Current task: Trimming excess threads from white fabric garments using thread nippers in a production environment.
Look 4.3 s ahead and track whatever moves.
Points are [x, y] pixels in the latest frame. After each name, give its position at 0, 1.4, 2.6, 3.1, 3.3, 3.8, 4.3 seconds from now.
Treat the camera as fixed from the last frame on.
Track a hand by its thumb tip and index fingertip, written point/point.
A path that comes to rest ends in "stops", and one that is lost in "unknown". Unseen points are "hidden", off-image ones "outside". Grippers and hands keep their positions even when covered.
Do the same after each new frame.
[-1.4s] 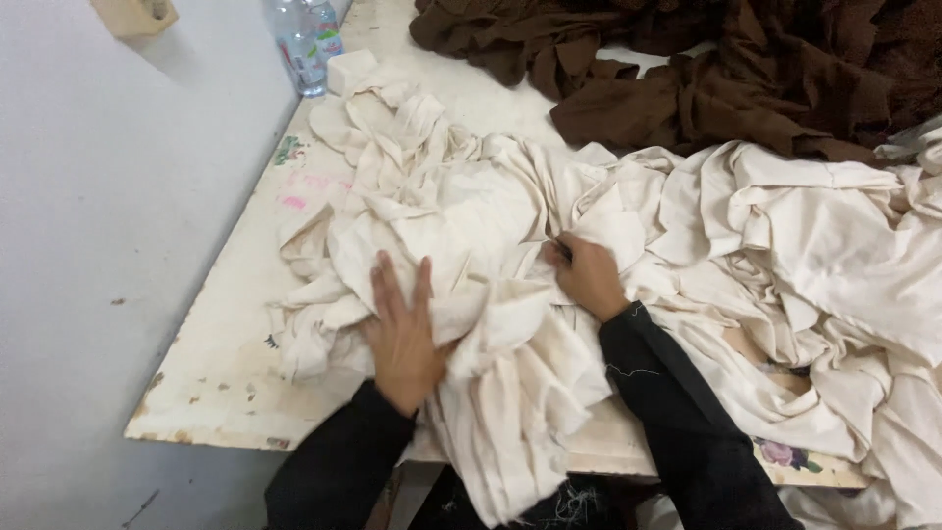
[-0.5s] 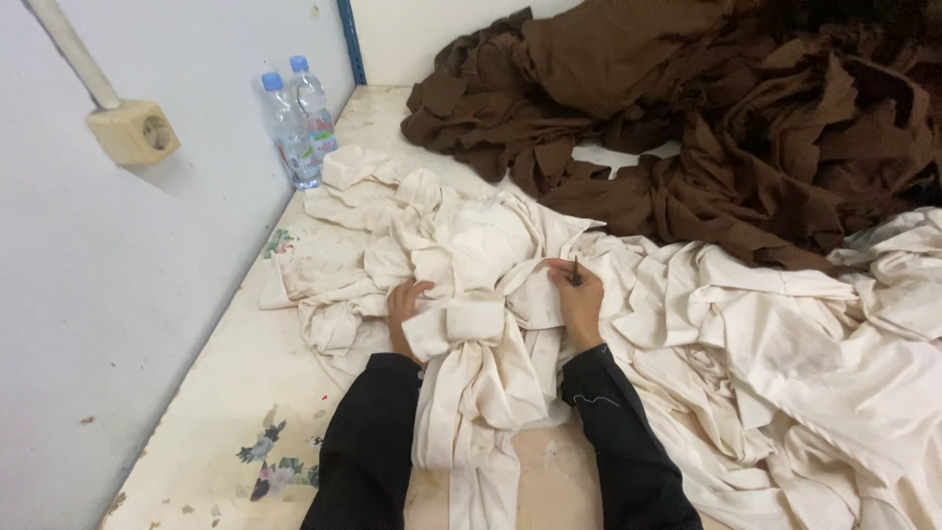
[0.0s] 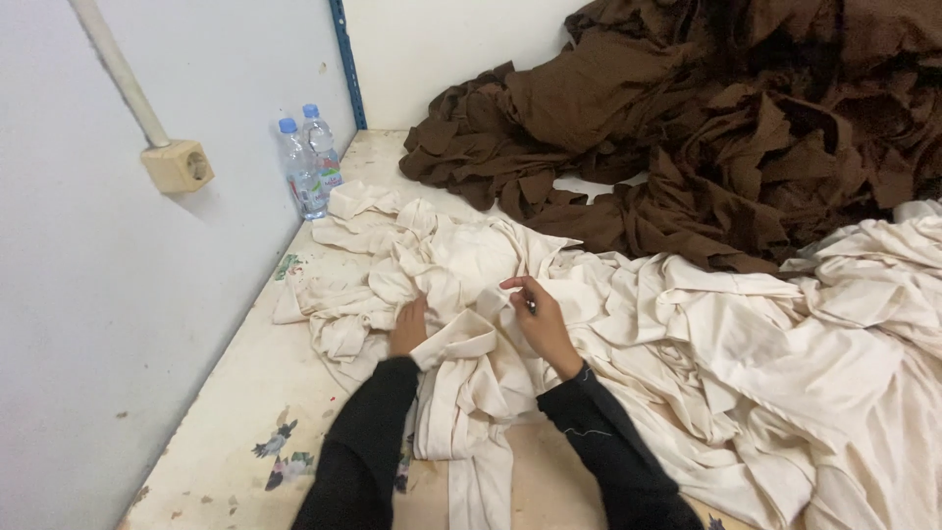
black and green thread nippers: [530, 302] hidden hidden hidden [744, 293] [854, 393] [758, 365]
white garment: [456, 272] [467, 308] [666, 337] [532, 333] [533, 385] [515, 335] [497, 352]
bundle of white fabric straps: [468, 390] [500, 478] [473, 473] stops
left hand: [444, 326]/[426, 296] [541, 388]/[512, 354] [425, 167]/[425, 167] [180, 235]/[174, 232] [293, 304]/[296, 295] [235, 332]/[246, 320] [454, 303]/[458, 274]
right hand: [517, 294]/[506, 281] [512, 317]/[526, 321] unknown

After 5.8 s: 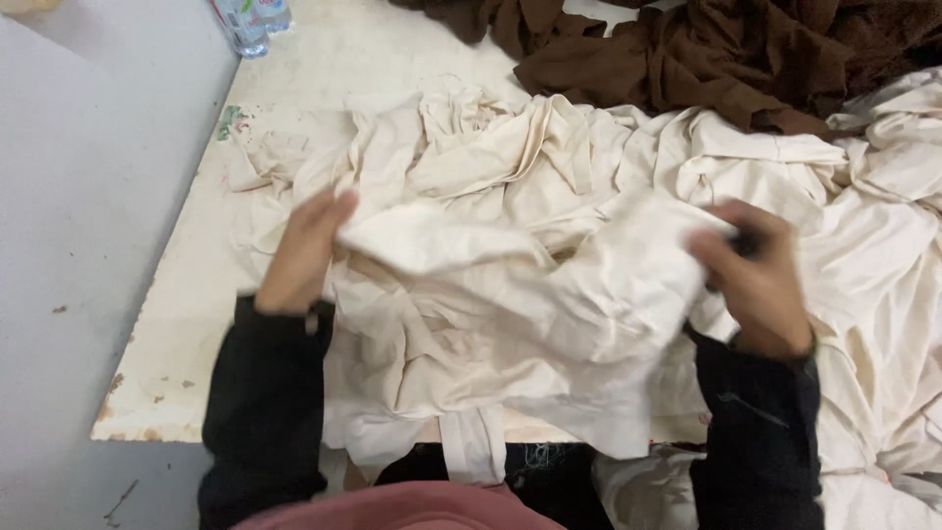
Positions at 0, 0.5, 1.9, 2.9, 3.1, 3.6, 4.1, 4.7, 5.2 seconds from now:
black and green thread nippers: [740, 241] [625, 316] [510, 223] [606, 165] [644, 154] [678, 149] [625, 192] [618, 196] [611, 180]
white garment: [493, 280] [493, 216] [411, 220] [450, 235] [466, 219] [474, 215] [467, 198] [492, 199] [464, 197]
left hand: [349, 188]/[362, 182] [381, 241]/[382, 213] [65, 294]/[94, 295] [285, 254]/[294, 244] [392, 231]/[388, 210] [556, 189]/[551, 183] [555, 173]/[535, 190] [542, 169]/[525, 202] [532, 184]/[526, 214]
right hand: [692, 234]/[710, 223] [607, 319]/[589, 302] [516, 225]/[497, 209] [577, 157]/[569, 135] [607, 147]/[601, 118] [619, 132]/[628, 123] [568, 162]/[572, 161] [562, 164]/[564, 165] [608, 186]/[602, 153]

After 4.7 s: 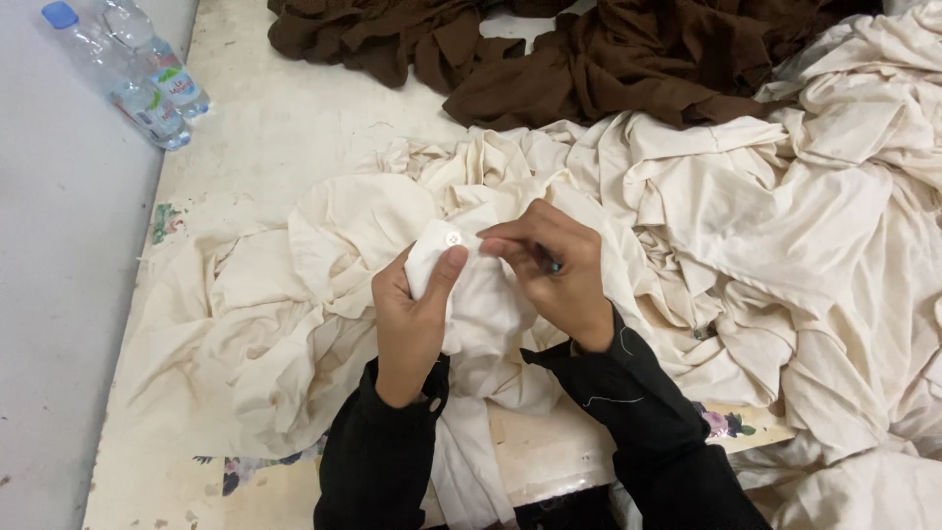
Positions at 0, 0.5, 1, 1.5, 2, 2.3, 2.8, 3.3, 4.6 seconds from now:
black and green thread nippers: [549, 262] [534, 252] [510, 280] [545, 314] [519, 283] [513, 279] [576, 286] [561, 322] [618, 301]
white garment: [412, 294] [383, 297] [382, 303] [394, 292] [386, 291] [387, 292] [379, 296] stops
left hand: [461, 249]/[451, 288] [454, 267]/[456, 299] [455, 282]/[454, 319] [473, 288]/[475, 331] [441, 280]/[451, 329] [456, 280]/[463, 330] [442, 269]/[443, 306] [454, 283]/[449, 320] [454, 282]/[445, 311]
right hand: [482, 239]/[483, 241] [530, 264]/[521, 220] [500, 285]/[501, 265] [501, 275]/[499, 274] [492, 295]/[499, 265] [497, 278]/[500, 265] [508, 256]/[508, 262] [504, 314]/[505, 337] [553, 297]/[545, 300]

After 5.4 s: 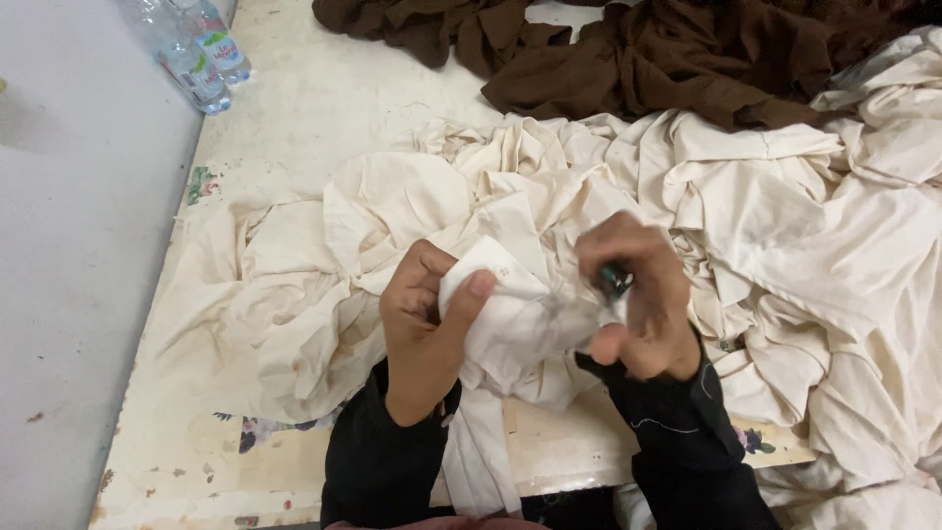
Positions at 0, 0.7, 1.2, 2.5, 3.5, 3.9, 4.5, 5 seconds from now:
black and green thread nippers: [614, 286] [573, 285] [696, 357] [647, 297] [612, 285] [637, 245] [561, 274] [588, 245]
left hand: [481, 273]/[465, 291] [468, 273]/[456, 288] [472, 268]/[458, 281] [522, 308]/[525, 309] [543, 311]/[517, 286] [506, 284]/[501, 320] [521, 296]/[521, 315] [504, 294]/[496, 290]
right hand: [594, 332]/[587, 277] [552, 289]/[559, 273] [661, 375]/[625, 353] [579, 298]/[573, 297] [562, 286]/[561, 269] [572, 235]/[575, 165] [521, 279]/[499, 224] [527, 256]/[528, 235]

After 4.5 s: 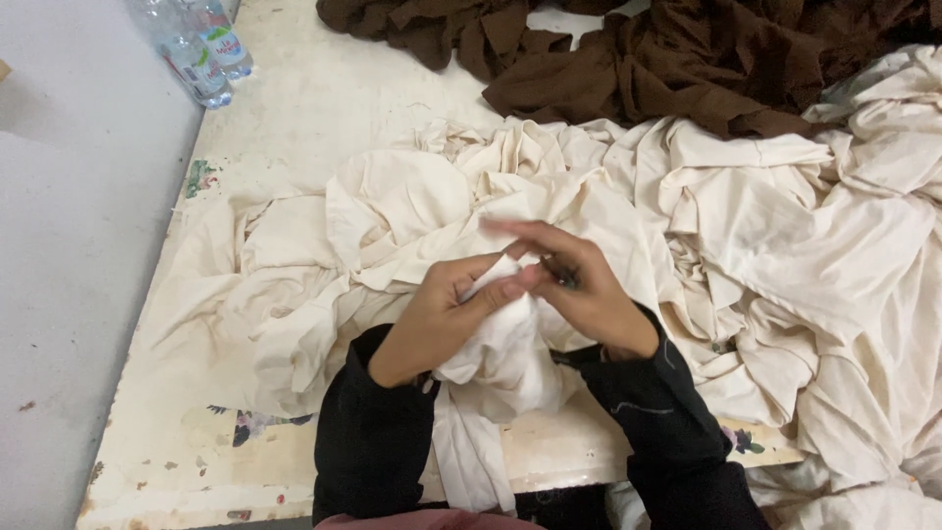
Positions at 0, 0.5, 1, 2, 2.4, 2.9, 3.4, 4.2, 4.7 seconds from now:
black and green thread nippers: [562, 271] [588, 244] [578, 318] [650, 237] [637, 265] [590, 275] [559, 274] [566, 319] [591, 274]
left hand: [524, 290]/[524, 309] [508, 288]/[500, 285] [486, 261]/[498, 242] [548, 295]/[523, 279] [529, 275]/[518, 290] [532, 276]/[539, 284] [530, 283]/[535, 287] [520, 265]/[528, 297] [502, 275]/[510, 296]
right hand: [523, 275]/[503, 220] [529, 254]/[530, 233] [523, 267]/[530, 262] [601, 207]/[599, 231] [560, 238]/[579, 223] [565, 317]/[577, 250] [541, 288]/[544, 265] [528, 273]/[535, 267] [560, 305]/[583, 246]

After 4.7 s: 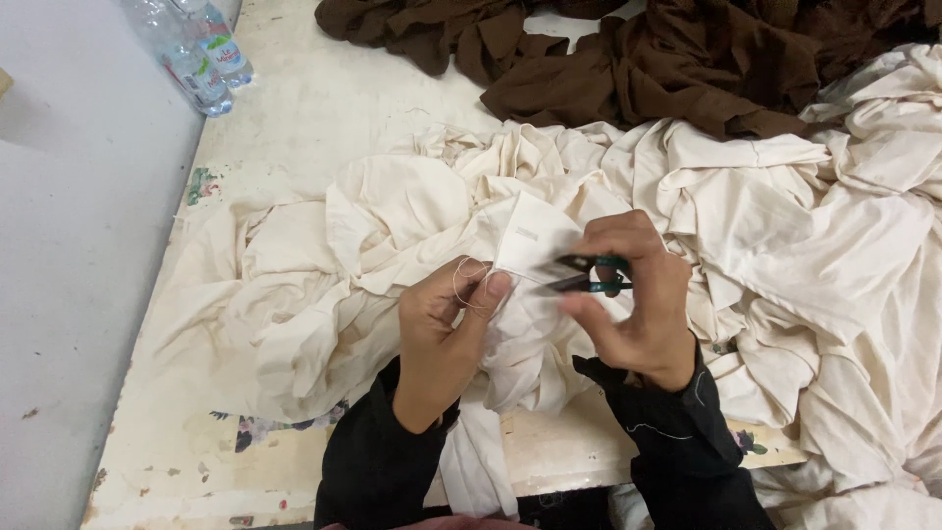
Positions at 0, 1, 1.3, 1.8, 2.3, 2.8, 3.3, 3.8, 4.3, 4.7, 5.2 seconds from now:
black and green thread nippers: [586, 275] [596, 316] [570, 314] [615, 316] [561, 279] [604, 210] [678, 230] [607, 232] [631, 234] [604, 295] [671, 254]
left hand: [499, 277]/[508, 298] [495, 269]/[512, 253] [509, 288]/[468, 205] [524, 300]/[461, 201] [516, 306]/[452, 211] [520, 292]/[533, 253] [535, 264]/[494, 192] [470, 220]/[500, 256] [553, 317]/[558, 281] [493, 255]/[499, 232] [484, 251]/[484, 252]
right hand: [556, 306]/[578, 247] [543, 294]/[542, 284] [539, 288]/[527, 282] [571, 352]/[576, 305] [535, 275]/[526, 266] [596, 215]/[596, 155] [634, 219]/[614, 215] [556, 233]/[550, 189] [578, 210]/[571, 230] [531, 285]/[541, 252] [622, 231]/[613, 251]

